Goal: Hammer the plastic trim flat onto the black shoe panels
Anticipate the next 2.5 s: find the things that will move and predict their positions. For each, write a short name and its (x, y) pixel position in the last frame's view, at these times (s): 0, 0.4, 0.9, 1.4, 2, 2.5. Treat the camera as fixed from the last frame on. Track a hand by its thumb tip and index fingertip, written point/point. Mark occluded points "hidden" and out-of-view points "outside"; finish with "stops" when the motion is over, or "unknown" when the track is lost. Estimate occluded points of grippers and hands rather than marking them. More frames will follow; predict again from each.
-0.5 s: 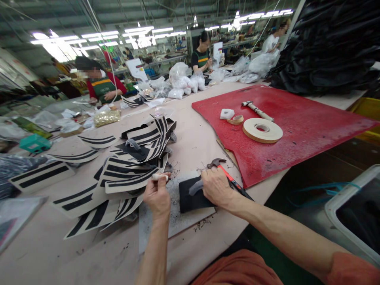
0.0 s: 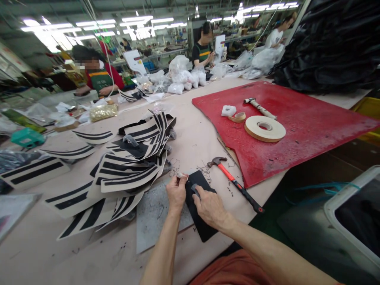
claw hammer with orange and black handle: (231, 178) (231, 178) (231, 178) (228, 185) (226, 152) (228, 177)
small white punch tool: (180, 177) (185, 177) (187, 177) (189, 177) stops
left hand: (185, 176)/(186, 176) (188, 177)/(189, 176) (191, 177)/(191, 177) (192, 178)/(194, 177) stops
right hand: (195, 195)/(196, 189) (195, 193)/(195, 189) (197, 192)/(198, 187) (225, 185)/(226, 187) (222, 164)/(226, 166) (227, 181)/(230, 184)

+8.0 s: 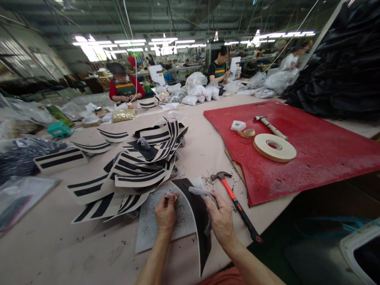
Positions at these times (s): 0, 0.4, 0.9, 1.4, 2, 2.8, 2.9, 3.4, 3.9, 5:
small white punch tool: (169, 196) (180, 188) (188, 188) stops
left hand: (173, 195)/(174, 194) (183, 187)/(183, 186) (191, 188)/(190, 187) (192, 189)/(193, 188) (194, 191)/(194, 190) (194, 189)/(195, 189) (194, 189)/(194, 189) (193, 192)/(194, 191) (194, 190)/(193, 188) (193, 188)/(190, 184)
right hand: (205, 197)/(204, 192) (197, 213)/(200, 202) (194, 211)/(199, 203) (194, 212)/(198, 204) (214, 207)/(218, 199) (231, 200)/(235, 198) (232, 200)/(234, 198) (229, 199)/(230, 199) stops

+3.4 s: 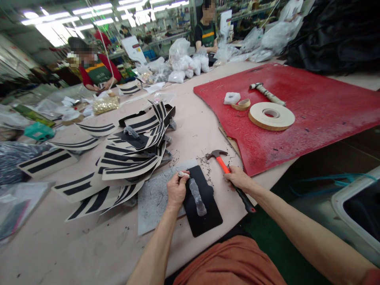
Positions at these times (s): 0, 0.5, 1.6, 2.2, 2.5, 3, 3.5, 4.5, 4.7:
small white punch tool: (183, 175) (184, 173) (183, 172) (183, 174) (180, 173) (175, 174) (175, 174) (188, 183) (189, 184)
left hand: (187, 175)/(189, 173) (188, 172)/(187, 170) (186, 171)/(184, 167) (187, 173)/(187, 172) (183, 171)/(182, 172) (171, 170)/(174, 173) (171, 175)/(173, 173) (192, 183)/(200, 172) (194, 183)/(200, 173)
right hand: (226, 175)/(226, 175) (224, 176)/(226, 176) (225, 176)/(226, 175) (225, 176)/(226, 176) (225, 177)/(226, 176) (224, 177)/(226, 176) (224, 177)/(226, 175) (194, 184)/(188, 184) (194, 183)/(188, 182)

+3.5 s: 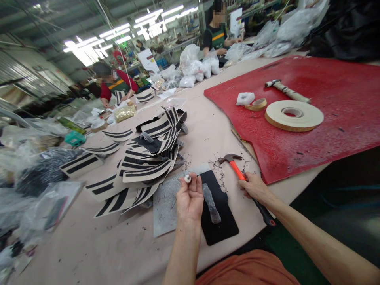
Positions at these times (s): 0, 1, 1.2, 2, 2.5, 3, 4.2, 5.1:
small white punch tool: (188, 179) (201, 189) (202, 189) (206, 192) (204, 195) (202, 195) (189, 190) (192, 182)
left hand: (183, 180)/(185, 178) (205, 189)/(213, 178) (207, 189)/(213, 179) (202, 193)/(206, 187) (202, 198)/(205, 192) (202, 200)/(202, 190) (189, 190)/(187, 187) (195, 182)/(195, 181)
right hand: (238, 182)/(241, 181) (207, 191)/(200, 190) (206, 189)/(201, 189) (208, 194)/(204, 186) (207, 194)/(204, 190) (205, 192)/(203, 190) (207, 188)/(206, 182) (242, 187)/(243, 179)

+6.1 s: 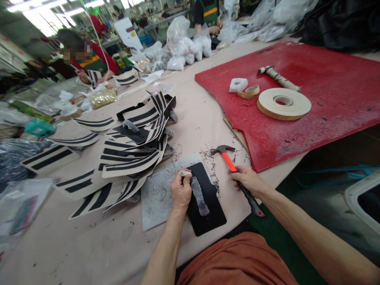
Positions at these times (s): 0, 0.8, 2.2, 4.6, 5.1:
claw hammer with orange and black handle: (235, 171) (219, 169) (225, 169) (234, 164) (234, 164)
black panel with plastic trim and striped back: (202, 199) (199, 208) (200, 210) hidden hidden
small white punch tool: (185, 173) (189, 174) (190, 172) (167, 187) (168, 187)
left hand: (189, 174)/(190, 172) (191, 174)/(193, 172) (192, 174)/(194, 172) (170, 186)/(172, 185) (171, 187)/(172, 185)
right hand: (232, 176)/(229, 173) (218, 175)/(224, 176) (223, 173)/(228, 177) unknown

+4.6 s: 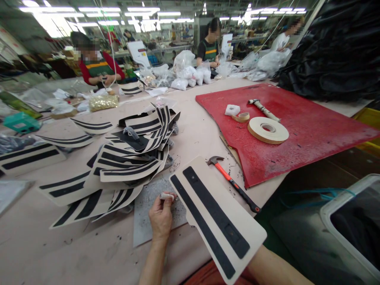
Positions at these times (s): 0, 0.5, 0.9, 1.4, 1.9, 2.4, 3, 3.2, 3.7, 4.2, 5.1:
small white punch tool: (167, 196) (167, 197) (166, 197) (175, 184) (185, 183) (187, 185) (187, 186) (189, 186) (189, 185) (190, 184) (192, 186)
left hand: (171, 195)/(171, 195) (171, 196)/(171, 195) (169, 196)/(169, 195) (178, 183)/(179, 182) (189, 183)/(186, 180) (191, 185)/(190, 182) (190, 186)/(191, 184) (191, 186)/(192, 184) (192, 186)/(194, 184) (193, 187)/(194, 183) (193, 187)/(196, 187)

